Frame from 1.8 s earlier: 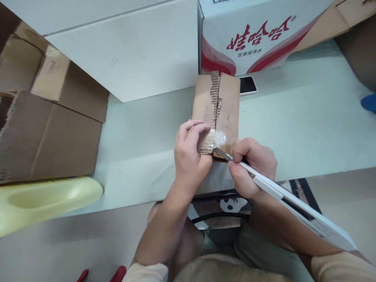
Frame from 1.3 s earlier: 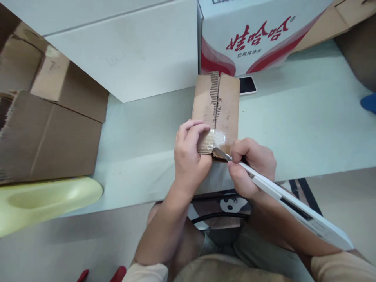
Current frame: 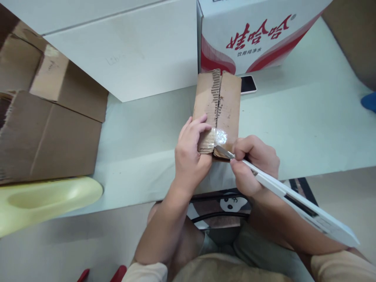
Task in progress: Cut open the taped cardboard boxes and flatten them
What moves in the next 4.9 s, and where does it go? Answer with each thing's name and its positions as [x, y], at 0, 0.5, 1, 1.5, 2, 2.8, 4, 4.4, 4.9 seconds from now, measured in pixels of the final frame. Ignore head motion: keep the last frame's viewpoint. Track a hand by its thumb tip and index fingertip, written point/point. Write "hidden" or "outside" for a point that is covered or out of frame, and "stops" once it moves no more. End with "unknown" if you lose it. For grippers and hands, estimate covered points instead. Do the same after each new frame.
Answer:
small taped brown cardboard box: [218, 114] [218, 114] [218, 114] [218, 114] [217, 114] [218, 114] [213, 115] [190, 109] [186, 108]
white utility knife: [286, 194] [287, 194] [288, 198] [291, 196] [291, 200] [276, 197] [280, 179] [270, 125] [227, 133]
left hand: [204, 149]/[214, 131] [205, 148]/[214, 131] [204, 147]/[213, 131] [204, 147]/[213, 132] [203, 148]/[213, 131] [204, 147]/[214, 132] [192, 128]/[188, 119] [161, 121]/[158, 118] [149, 128]/[150, 125]
right hand: [231, 161]/[240, 167] [232, 158]/[240, 165] [231, 162]/[241, 168] [232, 159]/[241, 165] [230, 163]/[239, 169] [229, 158]/[237, 163] [237, 150]/[243, 153] [241, 132]/[245, 125] [227, 134]/[227, 129]

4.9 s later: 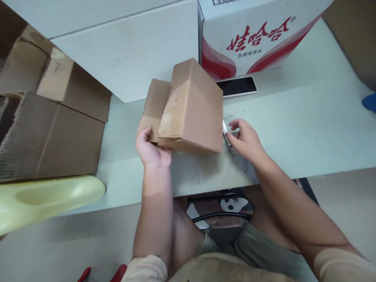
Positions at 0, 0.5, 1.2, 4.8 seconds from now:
small taped brown cardboard box: [187, 108] [190, 104] [213, 110] hidden
right hand: [227, 134]/[228, 129] [226, 139]/[222, 117] [219, 137]/[225, 123] unknown

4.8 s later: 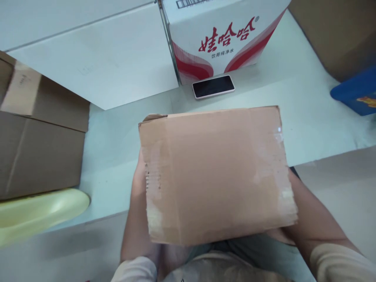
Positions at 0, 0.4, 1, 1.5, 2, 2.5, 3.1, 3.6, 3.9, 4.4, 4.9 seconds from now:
small taped brown cardboard box: hidden hidden [163, 103] [167, 100] [338, 42] [316, 35] [297, 30] stops
brown cardboard box with torn flaps: [40, 155] [40, 155] [40, 155] [40, 155] [40, 155] [40, 155] [40, 155] [40, 155] [40, 155] [43, 152] [32, 142]

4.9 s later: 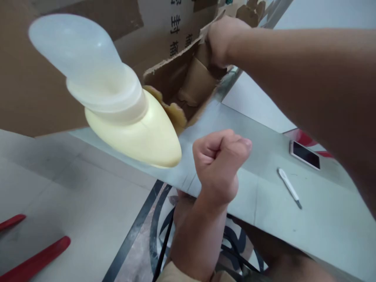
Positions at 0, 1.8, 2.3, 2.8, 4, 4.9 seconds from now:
brown cardboard box with torn flaps: [185, 82] [279, 206] [322, 170] [269, 187] [272, 186] [275, 170]
right hand: [217, 63]/[225, 57] outside outside outside/[355, 234] [355, 211]/[356, 201] [360, 224]/[348, 200]

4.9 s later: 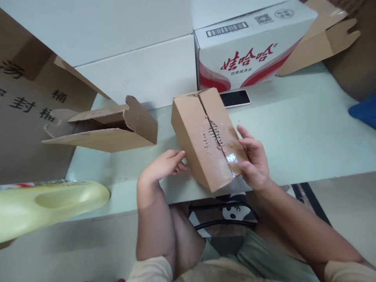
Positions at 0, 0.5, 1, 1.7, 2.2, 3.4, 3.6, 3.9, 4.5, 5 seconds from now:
white utility knife: hidden [226, 138] [238, 129] [275, 150] [259, 167] [253, 189] [264, 190] [293, 181] [249, 156] [246, 154]
brown cardboard box with torn flaps: [209, 139] [196, 136] [196, 137] [203, 135] [200, 135] [202, 134] [202, 134] [202, 134] [207, 131] [206, 126]
left hand: [191, 148]/[188, 162] [190, 142]/[195, 133] [190, 142]/[194, 134] [196, 139]/[197, 131] [196, 139]/[197, 131] [196, 139]/[197, 132] [196, 139]/[197, 132] [196, 139]/[197, 131] [220, 165]/[213, 136] [216, 153]/[208, 136]
right hand: [239, 164]/[230, 144] [226, 150]/[221, 142] [234, 136]/[238, 138] [259, 140]/[241, 138] [228, 156]/[228, 155] [227, 171]/[229, 176] [233, 173]/[237, 180] [248, 162]/[251, 172] [227, 149]/[227, 141] [227, 148]/[227, 138]

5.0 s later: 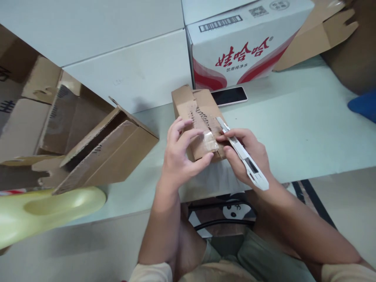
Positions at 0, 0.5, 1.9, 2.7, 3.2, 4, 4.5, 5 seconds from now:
white utility knife: [243, 154] [239, 156] [235, 158] stops
brown cardboard box with torn flaps: [201, 125] [202, 121] [198, 118] stops
left hand: [211, 153]/[203, 135] [182, 140]/[183, 133] [172, 139]/[180, 139] [171, 141]/[179, 141] stops
right hand: [223, 147]/[223, 137] [220, 151]/[219, 140] [218, 153]/[215, 145] stops

